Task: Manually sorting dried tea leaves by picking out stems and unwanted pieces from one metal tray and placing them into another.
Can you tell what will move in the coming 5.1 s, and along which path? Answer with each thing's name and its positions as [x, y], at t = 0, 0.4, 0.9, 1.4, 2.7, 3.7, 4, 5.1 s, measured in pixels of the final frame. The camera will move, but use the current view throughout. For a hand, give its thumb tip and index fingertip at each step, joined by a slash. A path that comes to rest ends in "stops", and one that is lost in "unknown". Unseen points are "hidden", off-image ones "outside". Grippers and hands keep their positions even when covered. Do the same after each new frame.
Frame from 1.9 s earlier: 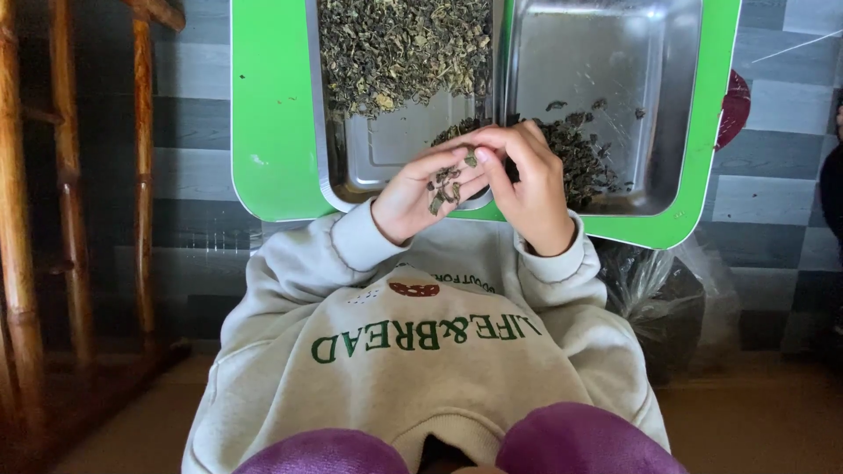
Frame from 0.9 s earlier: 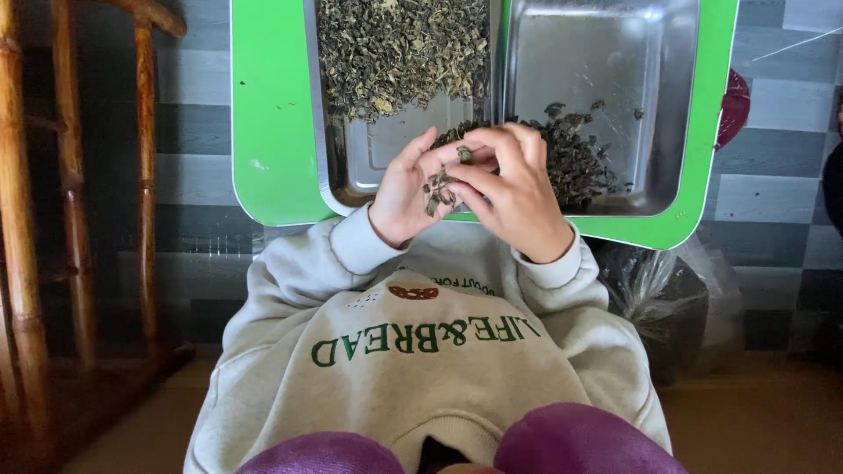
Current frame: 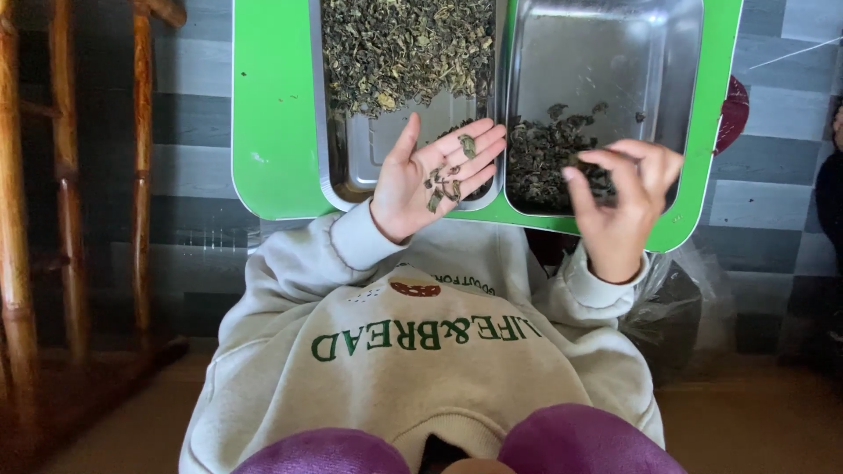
handful of dried tea leaves: [445, 182] [443, 185] [442, 191] [444, 187] [429, 176] [447, 132] [443, 128] hidden
left hand: [412, 116]/[490, 125] [405, 116]/[483, 129] [412, 124]/[488, 136] [414, 125]/[489, 133] [403, 116]/[470, 105] [394, 118]/[463, 103] [392, 118]/[457, 100] [455, 192]/[465, 177]
right hand: [567, 167]/[583, 157] [461, 174]/[455, 176] [459, 180]/[460, 177] [461, 176]/[464, 171] [431, 174]/[433, 169] [417, 183]/[419, 176] [416, 177]/[418, 171] [755, 221]/[832, 223]

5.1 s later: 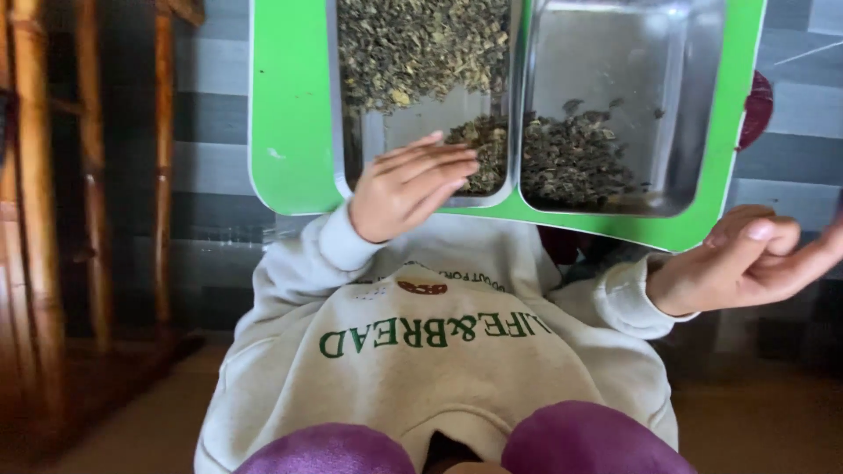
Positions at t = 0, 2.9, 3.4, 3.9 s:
right hand: [773, 218]/outside [682, 181]/[678, 167] [680, 179]/[673, 167] [673, 177]/[668, 165]

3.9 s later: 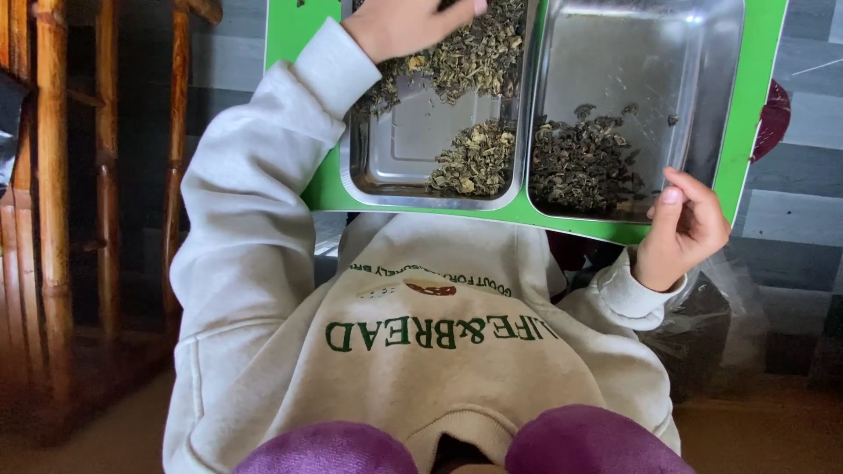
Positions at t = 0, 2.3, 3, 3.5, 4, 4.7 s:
left hand: [482, 4]/[459, 11] [458, 54]/[490, 15] [487, 60]/[507, 28] [491, 64]/[494, 37] [485, 14]/[483, 21] outside
right hand: [674, 186]/[671, 174] [655, 186]/[651, 174] [648, 187]/[644, 174] stops

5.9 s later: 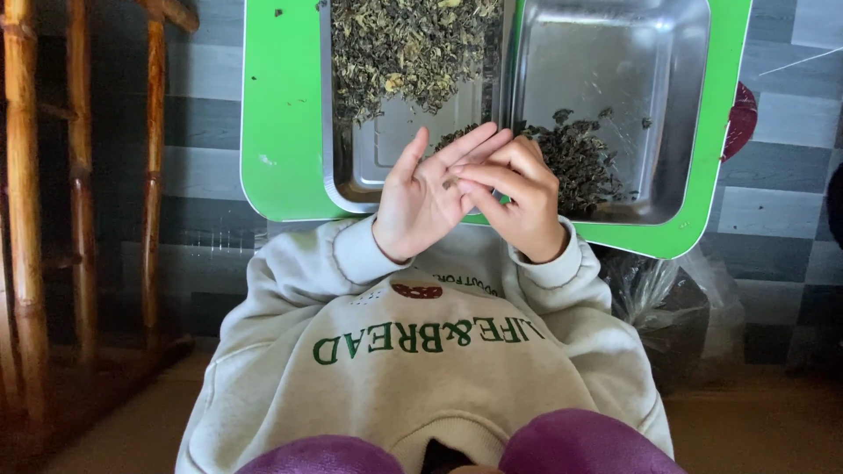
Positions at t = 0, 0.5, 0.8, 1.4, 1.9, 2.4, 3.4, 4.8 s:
left hand: [421, 134]/[490, 130] [415, 135]/[494, 128] [418, 134]/[488, 127] [450, 174]/[483, 131] [448, 153]/[477, 119] [154, 188]/[156, 69] [360, 131]/[362, 79] [382, 87]/[391, 77]
right hand: [456, 181]/[451, 166] [479, 189]/[480, 177] [605, 185]/[611, 171] [464, 181]/[467, 174] [602, 189]/[612, 181] [669, 193]/[686, 186] [713, 217]/[731, 203] [455, 142]/[451, 129]

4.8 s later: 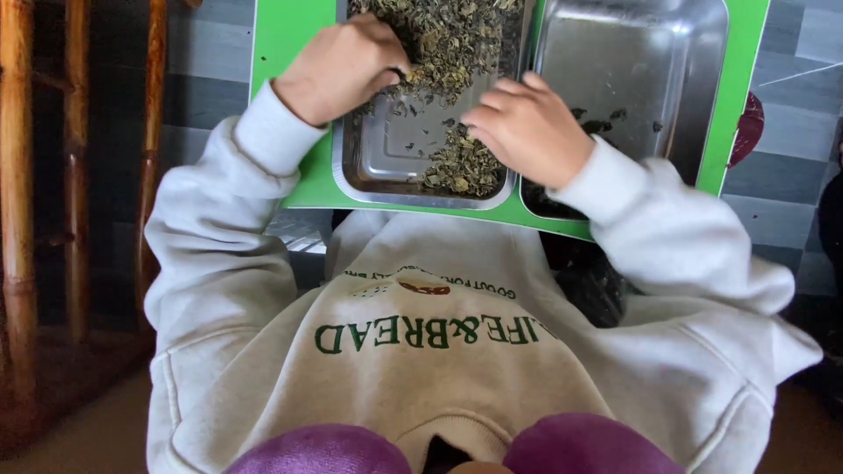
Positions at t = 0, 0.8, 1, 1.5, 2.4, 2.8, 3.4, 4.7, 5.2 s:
left hand: [396, 80]/[406, 69] [415, 170]/[415, 144] [423, 152]/[422, 142] [413, 119]/[412, 102] [403, 110]/[403, 112] [433, 112]/[423, 84] [393, 58]/[384, 62] [389, 87]/[398, 82] [397, 93]/[400, 95]
right hand: [468, 139]/[464, 126] [453, 114]/[445, 108] [447, 112]/[441, 107] [446, 136]/[447, 135] [451, 112]/[445, 100] [448, 110]/[454, 90] [424, 89]/[420, 75] [455, 106]/[454, 122] [546, 105]/[555, 112]

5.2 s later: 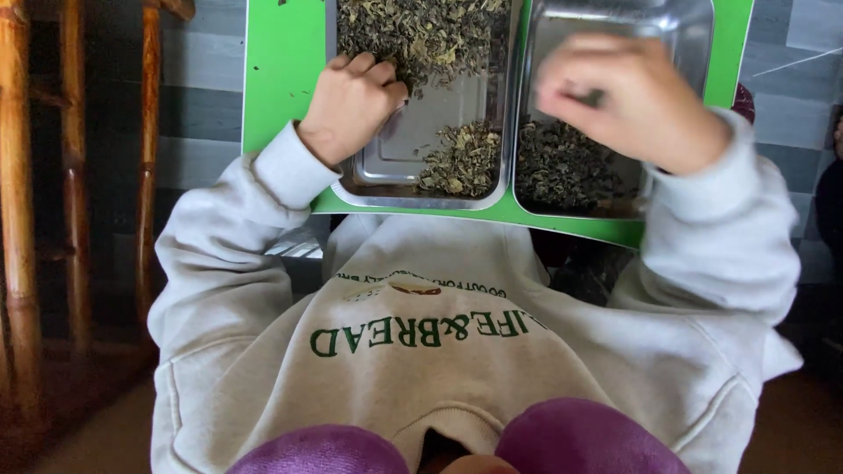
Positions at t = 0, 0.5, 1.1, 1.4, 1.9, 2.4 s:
left hand: [389, 94]/[392, 96] [387, 57]/[383, 62] [364, 48]/[362, 52] [410, 108]/[407, 110] [505, 121]/[528, 131] [356, 125]/[348, 103]
right hand: [537, 100]/[546, 107] [448, 117]/[439, 111] [424, 99]/[422, 99] [523, 109]/[520, 102] [613, 193]/[611, 189] [594, 177]/[598, 172]

